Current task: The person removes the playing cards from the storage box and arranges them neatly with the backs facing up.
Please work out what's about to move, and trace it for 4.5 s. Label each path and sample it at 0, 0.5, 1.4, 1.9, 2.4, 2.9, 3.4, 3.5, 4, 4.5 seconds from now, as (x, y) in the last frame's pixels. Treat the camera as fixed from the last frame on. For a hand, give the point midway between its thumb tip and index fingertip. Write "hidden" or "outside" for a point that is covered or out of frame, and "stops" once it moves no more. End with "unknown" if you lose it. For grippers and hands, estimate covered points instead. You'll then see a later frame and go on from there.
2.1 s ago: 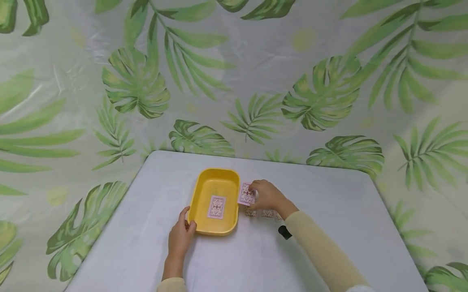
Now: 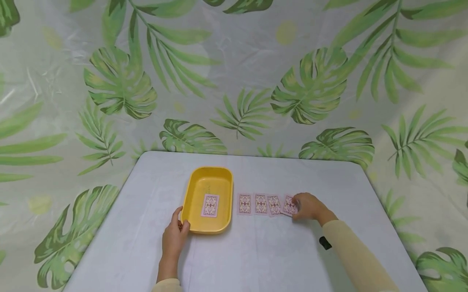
right hand: (294, 209) (296, 209) (287, 199) (270, 193) (246, 190) (226, 194) (216, 202) stops

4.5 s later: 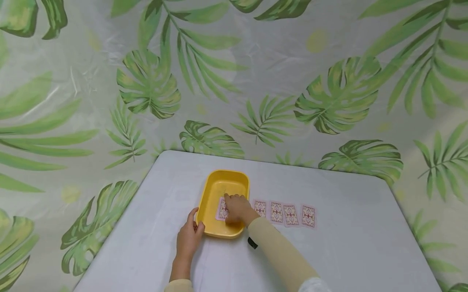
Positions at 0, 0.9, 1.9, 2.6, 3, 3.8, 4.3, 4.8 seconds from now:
pink-backed playing card: (224, 209) (224, 209) (226, 206) (246, 199) (263, 200) (295, 205) (312, 211) (326, 219)
right hand: (229, 206) (229, 205) (230, 205) (249, 199) (266, 199) (296, 206) (315, 211) (329, 219)

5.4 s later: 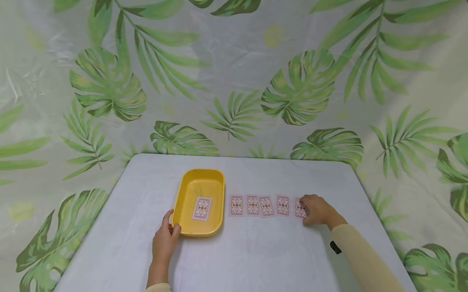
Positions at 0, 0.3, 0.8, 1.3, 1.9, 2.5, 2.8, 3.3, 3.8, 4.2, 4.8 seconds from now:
right hand: (305, 209) (304, 209) (296, 202) (266, 191) (232, 187) (210, 201) (207, 209) (205, 202) (205, 203) (203, 204) (208, 198)

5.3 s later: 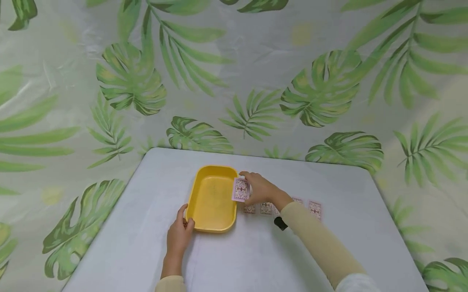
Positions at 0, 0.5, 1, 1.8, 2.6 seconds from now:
pink-backed playing card: (241, 191) (270, 194) (291, 200) (317, 208) (335, 215)
right hand: (245, 187) (274, 191) (295, 197) (321, 207) (338, 216)

